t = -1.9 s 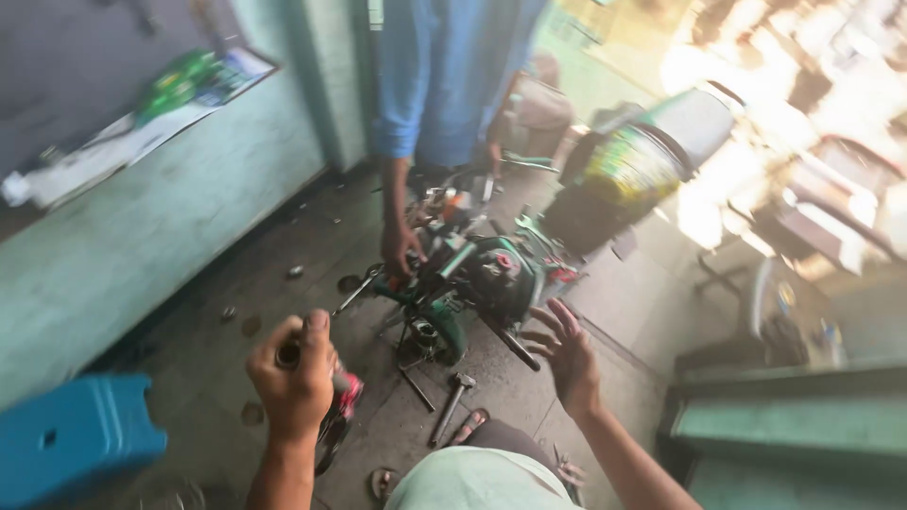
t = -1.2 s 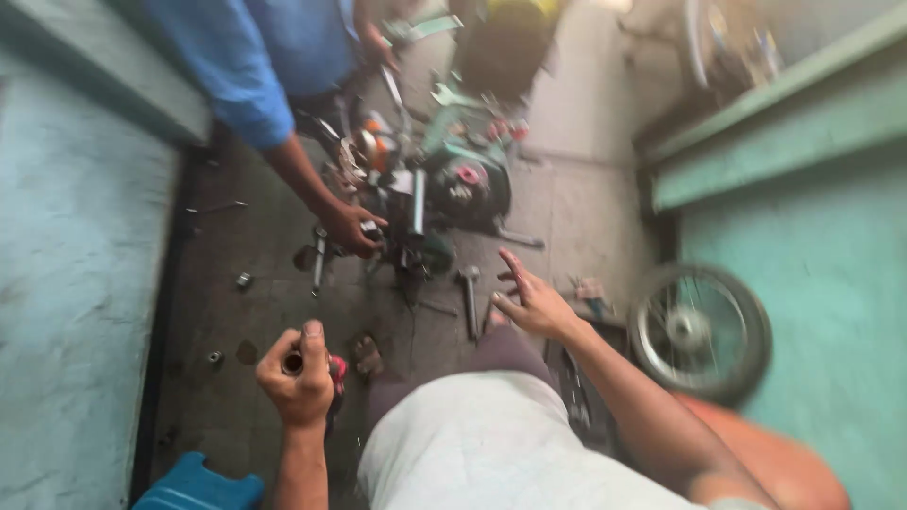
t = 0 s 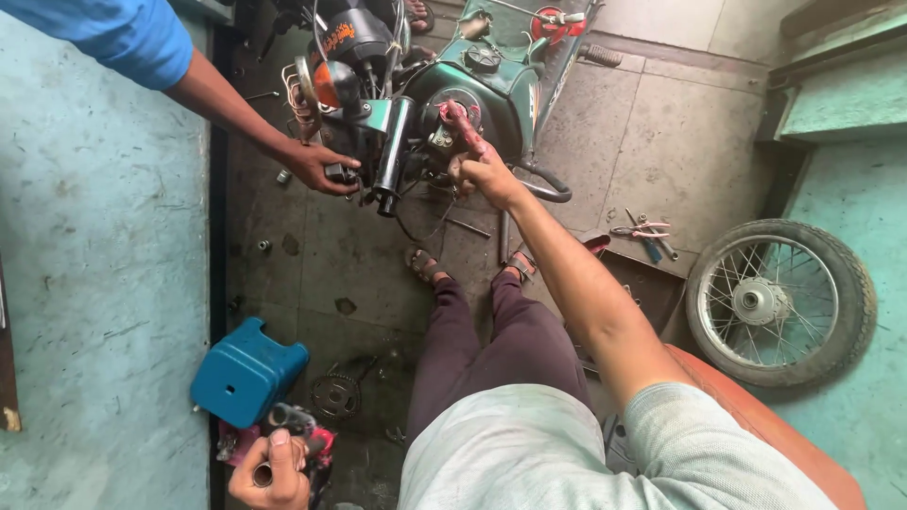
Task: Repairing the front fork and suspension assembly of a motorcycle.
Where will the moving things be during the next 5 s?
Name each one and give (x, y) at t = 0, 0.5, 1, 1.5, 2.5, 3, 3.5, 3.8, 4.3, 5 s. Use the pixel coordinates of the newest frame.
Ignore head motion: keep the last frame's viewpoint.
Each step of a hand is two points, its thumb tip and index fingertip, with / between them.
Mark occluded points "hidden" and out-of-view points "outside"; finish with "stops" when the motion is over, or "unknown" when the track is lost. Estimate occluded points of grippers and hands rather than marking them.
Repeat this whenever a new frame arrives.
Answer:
steering stem with black fork yoke: (300, 445) (300, 428) (262, 427) (232, 336) outside outside outside outside outside outside
left hand: (285, 431)/(293, 461) (281, 420)/(295, 442) (243, 410)/(261, 432) (223, 312)/(239, 334) outside outside outside outside outside outside
right hand: (461, 174)/(454, 106) (472, 163)/(472, 99) (449, 140)/(427, 97) (475, 214)/(478, 151) outside outside outside outside outside outside

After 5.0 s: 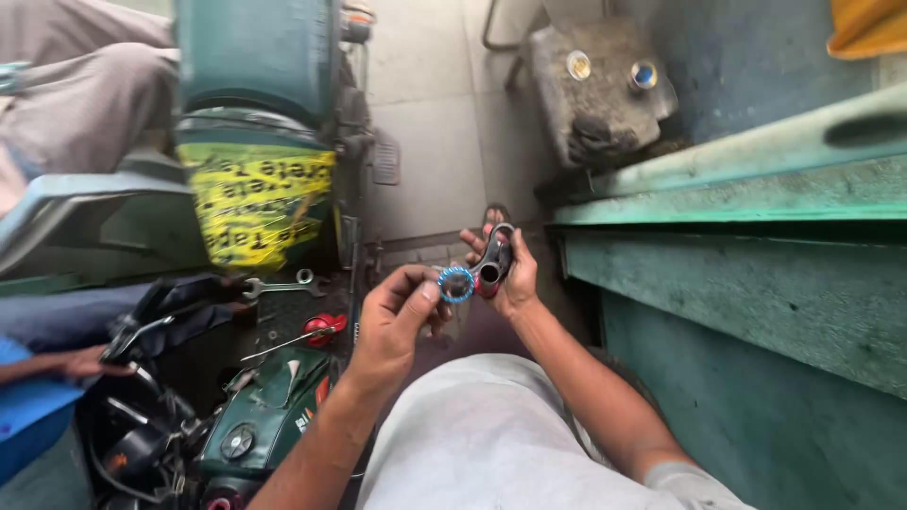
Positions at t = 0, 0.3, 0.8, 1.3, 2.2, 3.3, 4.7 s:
steering stem with black fork yoke: (492, 269) (444, 298) (435, 301) (437, 311) (419, 322) (414, 331) (399, 280)
blue ball bearing ring: (455, 285) (316, 401) (280, 432) (359, 376) (364, 375) (367, 374) (360, 334)
left hand: (429, 282)/(440, 280) (362, 345)/(378, 344) (351, 364)/(362, 370) (397, 340)/(404, 346) (424, 351)/(401, 327) (431, 353)/(409, 331) (445, 361)/(371, 317)
right hand: (520, 227)/(484, 226) (465, 255)/(432, 258) (445, 241)/(417, 249) (442, 242)/(413, 254) (423, 239)/(385, 257) (420, 237)/(381, 256) (403, 213)/(372, 241)

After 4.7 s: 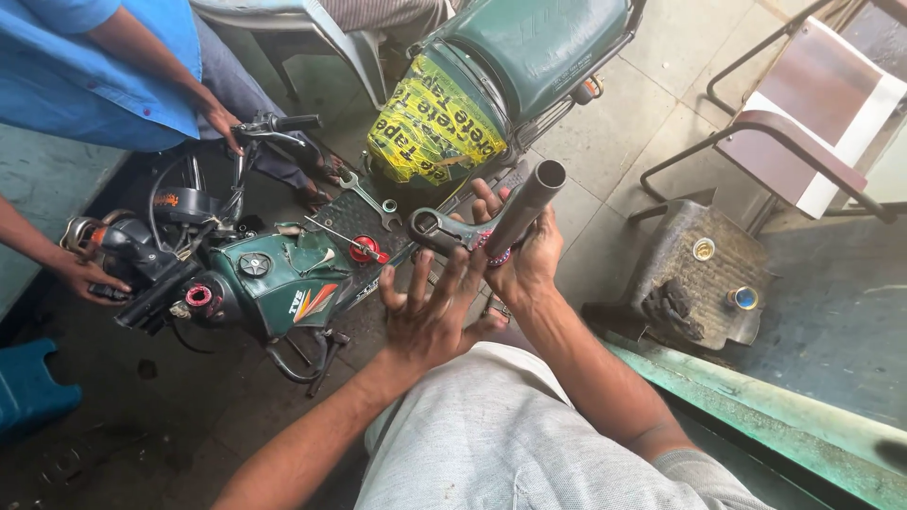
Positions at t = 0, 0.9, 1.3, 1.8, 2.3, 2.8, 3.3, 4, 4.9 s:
steering stem with black fork yoke: (502, 238) (432, 260) (408, 303) (386, 275) (376, 257) (363, 261) (376, 260) (381, 267) (363, 271)
blue ball bearing ring: (495, 251) (444, 254) (429, 253) (410, 250) (390, 248) (374, 253) (380, 257) (387, 262) hidden
left hand: (501, 319)/(476, 248) (356, 356)/(428, 208) (341, 408)/(451, 250) (313, 384)/(388, 230) (248, 380)/(296, 229) (255, 378)/(306, 231) (323, 272)/(355, 161) (399, 120)/(388, 79) (366, 119)/(357, 88)
right hand: (548, 194)/(507, 196) (506, 268)/(487, 194) (471, 300)/(424, 245) (455, 310)/(428, 239) (449, 315)/(440, 247) (456, 284)/(445, 231) (517, 166)/(461, 117) (463, 297)/(406, 260) (448, 272)/(440, 202)

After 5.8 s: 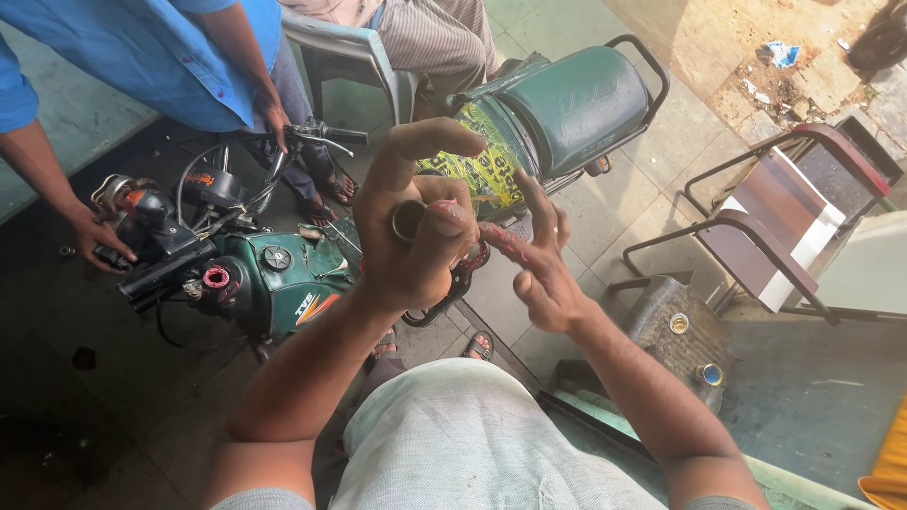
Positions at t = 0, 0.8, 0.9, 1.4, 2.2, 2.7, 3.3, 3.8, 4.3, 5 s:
steering stem with black fork yoke: (456, 255) (452, 256) (447, 252) (442, 252) (489, 281) (466, 246) (440, 219) (450, 243) (457, 235) (447, 184)
blue ball bearing ring: (476, 252) (465, 249) (464, 249) (457, 244) hidden hidden hidden (449, 258) hidden hidden
left hand: (459, 206)/(464, 146) (454, 197)/(446, 150) (452, 194)/(444, 147) (431, 179)/(421, 131) (527, 254)/(548, 168) (521, 238)/(523, 156) (498, 149)/(467, 114) (508, 121)/(519, 86) (501, 129)/(483, 101) (496, 124)/(475, 102)
right hand: (523, 277)/(482, 224) (514, 296)/(486, 232) (519, 302)/(493, 235) (487, 306)/(486, 231) (561, 227)/(485, 220) (473, 317)/(468, 248) (460, 294)/(483, 232) (539, 181)/(509, 152) (468, 287)/(484, 229) (428, 298)/(462, 237)

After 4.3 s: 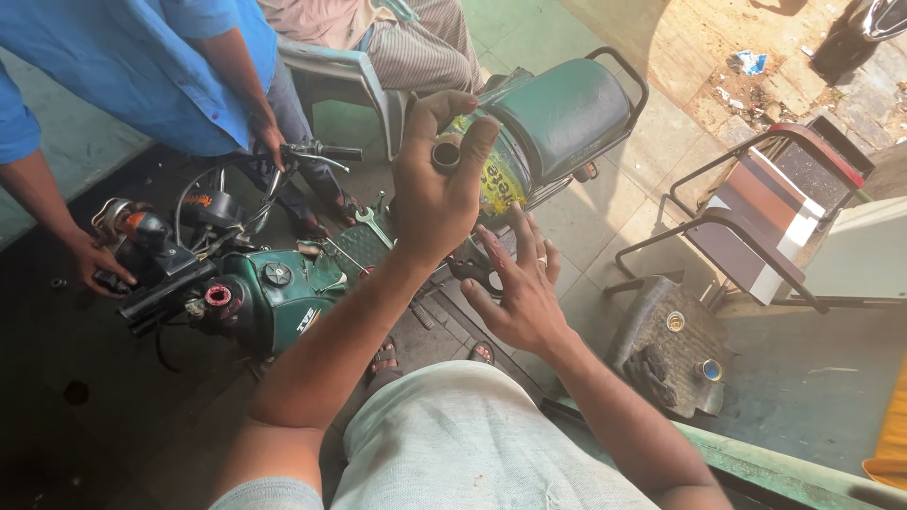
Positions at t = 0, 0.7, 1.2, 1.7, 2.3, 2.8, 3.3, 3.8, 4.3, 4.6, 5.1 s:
steering stem with black fork yoke: (456, 234) (445, 184) (433, 189) (468, 252) (480, 264) (496, 278) (454, 262) (469, 275) (464, 274) (452, 280) (442, 287)
blue ball bearing ring: hidden hidden hidden (479, 252) (491, 264) (504, 275) (472, 270) (491, 286) (485, 282) (472, 287) (462, 302)
left hand: (494, 127)/(474, 102) (489, 122)/(468, 104) (472, 125)/(452, 111) (435, 225)/(431, 174) (476, 286)/(473, 226) (481, 316)/(495, 231) (373, 174)/(369, 172) (329, 205)/(394, 169) (307, 230)/(370, 168) (294, 237)/(361, 177) (311, 216)/(373, 175)
right hand: (468, 288)/(479, 231) (428, 302)/(459, 239) (447, 286)/(472, 229) (532, 319)/(487, 229) (517, 334)/(480, 243) (595, 250)/(561, 177) (541, 307)/(521, 237) (575, 315)/(475, 290) (563, 307)/(473, 299) (534, 309)/(531, 231) (482, 300)/(458, 215)

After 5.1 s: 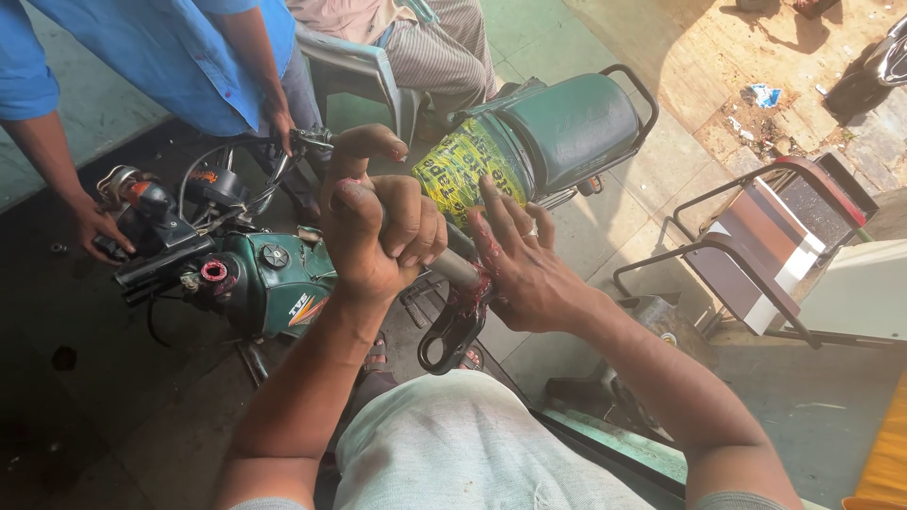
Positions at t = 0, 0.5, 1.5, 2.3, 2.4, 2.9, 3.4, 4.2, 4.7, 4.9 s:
steering stem with black fork yoke: (458, 271) (431, 263) (457, 257) (462, 258) (455, 245) (418, 226) (423, 235) (429, 236) (421, 226) (423, 231)
blue ball bearing ring: (476, 286) (448, 279) (483, 259) (491, 250) (484, 238) (445, 231) (449, 242) (455, 243) (443, 228) (444, 234)
left hand: (335, 189)/(397, 155) (308, 173)/(370, 140) (315, 252)/(368, 192) (281, 372)/(355, 294) (280, 362)/(349, 278) (261, 194)/(288, 149) (302, 162)/(329, 136) (298, 202)/(328, 154) (313, 187)/(337, 145) (315, 192)/(332, 142)
right hand: (490, 297)/(473, 208) (509, 288)/(457, 226) (546, 315)/(451, 317) (571, 314)/(468, 314) (577, 307)/(477, 301) (499, 328)/(507, 230) (475, 305)/(448, 263) (506, 313)/(474, 231) (487, 321)/(459, 260) (530, 310)/(489, 246)

